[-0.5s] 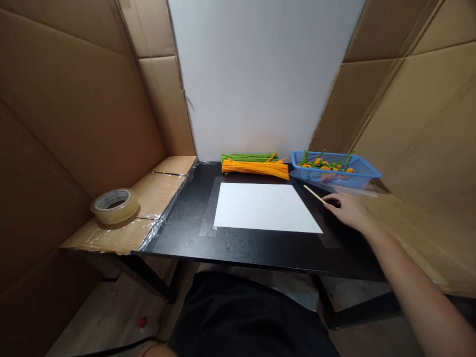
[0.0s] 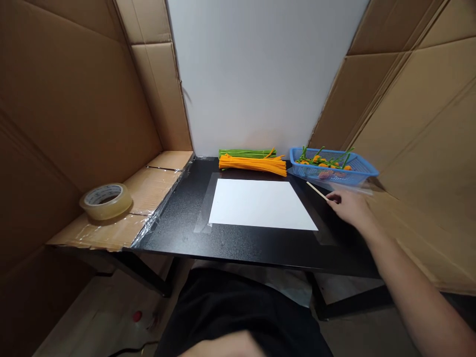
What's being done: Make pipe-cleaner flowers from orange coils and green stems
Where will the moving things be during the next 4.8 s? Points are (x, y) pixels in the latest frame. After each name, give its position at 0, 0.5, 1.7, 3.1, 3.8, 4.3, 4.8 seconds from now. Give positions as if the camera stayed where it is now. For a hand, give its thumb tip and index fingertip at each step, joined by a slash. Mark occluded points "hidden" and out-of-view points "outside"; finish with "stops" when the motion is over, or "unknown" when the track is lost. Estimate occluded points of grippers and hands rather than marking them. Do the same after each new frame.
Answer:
orange pipe cleaner: hidden hidden hidden hidden hidden (263, 148) (266, 162)
orange pipe cleaner: hidden hidden hidden hidden hidden (282, 143) (269, 165)
right hand: (327, 200)/(324, 199) (288, 184)/(283, 179) (261, 172)/(267, 154) (237, 165)/(237, 159) (239, 166)/(239, 160) (252, 158)/(251, 153) (263, 165)/(265, 172)

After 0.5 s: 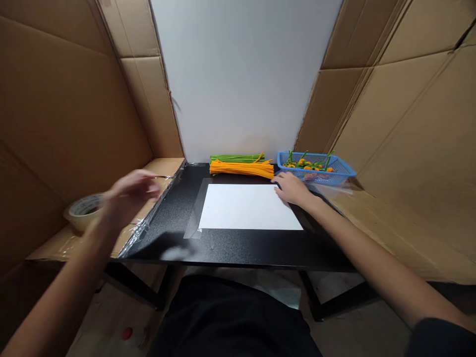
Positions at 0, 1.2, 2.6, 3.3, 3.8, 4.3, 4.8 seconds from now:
orange pipe cleaner: hidden hidden hidden hidden (251, 153) (254, 167) (253, 184)
orange pipe cleaner: hidden hidden hidden hidden (269, 148) (257, 169) (255, 186)
left hand: (158, 175)/(175, 178) (224, 182)/(222, 177) (220, 177)/(219, 171) unknown
right hand: (276, 187)/(271, 182) (251, 177)/(255, 159) (228, 170)/(228, 164) (230, 171)/(229, 166) (242, 163)/(241, 158) (251, 169)/(254, 176) (249, 187)/(252, 189)

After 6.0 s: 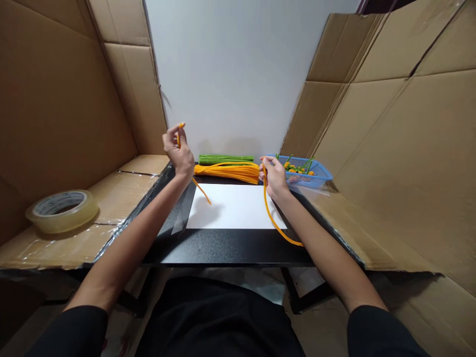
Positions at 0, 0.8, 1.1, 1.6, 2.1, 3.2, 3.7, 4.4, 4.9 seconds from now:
orange pipe cleaner: (192, 178) (202, 186) (202, 191) (200, 200) (175, 212) (168, 217) (196, 173) (198, 180) (192, 171)
orange pipe cleaner: (269, 214) (256, 221) (256, 221) (259, 222) (258, 223) (257, 220) (272, 222) (280, 224) (278, 229)
left hand: (183, 126)/(189, 123) (242, 166)/(239, 168) (239, 167)/(238, 166) (242, 170)/(238, 170) (243, 172)/(237, 171) (243, 174)/(239, 173) (239, 177)/(243, 183) (236, 177)/(237, 180) (236, 181)/(238, 186)
right hand: (261, 155)/(261, 160) (241, 169)/(242, 167) (238, 171)/(239, 169) (240, 169)/(239, 171) (240, 169)/(241, 171) (238, 172)/(240, 175) (240, 177)/(243, 178) (237, 181)/(239, 182) (236, 187)/(240, 191)

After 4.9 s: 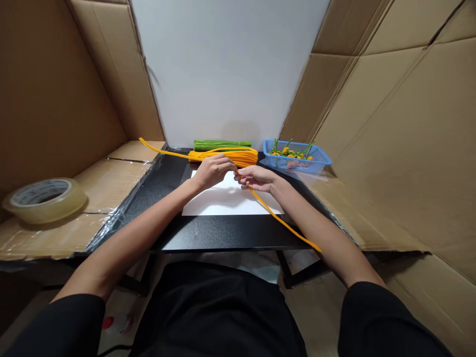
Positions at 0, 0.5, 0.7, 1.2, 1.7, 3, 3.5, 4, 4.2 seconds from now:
orange pipe cleaner: (184, 157) (196, 162) (190, 158) (196, 168) (192, 169) (186, 177) (201, 183) (197, 162) (196, 155)
orange pipe cleaner: (275, 214) (299, 236) (272, 214) (288, 222) (293, 227) (297, 233) (291, 227) (274, 211) (276, 207)
left hand: (232, 167)/(235, 171) (231, 168)/(233, 171) (232, 163)/(235, 169) (229, 172)/(230, 174) (228, 180)/(228, 185) (232, 183)/(229, 183) (229, 176)/(228, 178) (231, 168)/(232, 171) (231, 165)/(234, 168)

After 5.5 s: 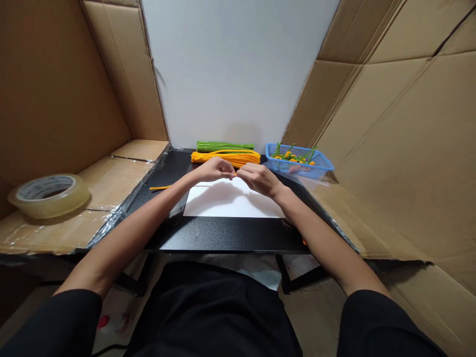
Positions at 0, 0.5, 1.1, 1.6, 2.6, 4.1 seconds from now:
orange pipe cleaner: (168, 187) (185, 179) (185, 185) (186, 178) (177, 189) (178, 181)
orange pipe cleaner: (304, 241) (304, 242) (278, 210) (279, 212) (277, 213) hidden

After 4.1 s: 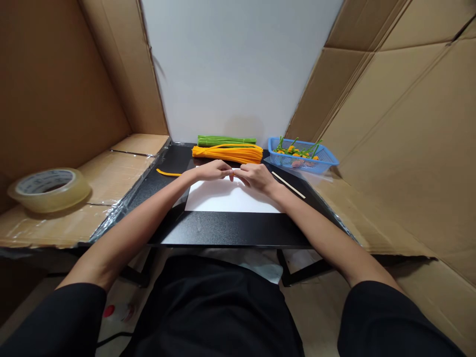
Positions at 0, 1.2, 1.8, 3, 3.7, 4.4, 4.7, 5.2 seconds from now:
thin wooden stick: (288, 184) (288, 184) (288, 184) (288, 184) (288, 184) (288, 184) (286, 179) (283, 169)
orange pipe cleaner: (178, 176) (197, 165) (189, 169) (198, 164) (194, 163) (170, 159) (170, 162) (175, 164)
orange pipe cleaner: hidden (273, 206) (293, 227) (288, 182) (287, 172) (248, 174) (239, 171) (250, 173)
left hand: (236, 173)/(232, 182) (230, 167)/(234, 173) (234, 173)/(233, 181) (231, 170)/(233, 171) (233, 172)/(234, 177) (208, 167)/(210, 170) (210, 171)/(212, 170) (223, 165)/(220, 167)
right hand: (239, 174)/(234, 177) (235, 167)/(238, 176) (232, 171)/(237, 177) (241, 172)/(241, 176) (246, 174)/(244, 180) (275, 173)/(278, 172) unknown

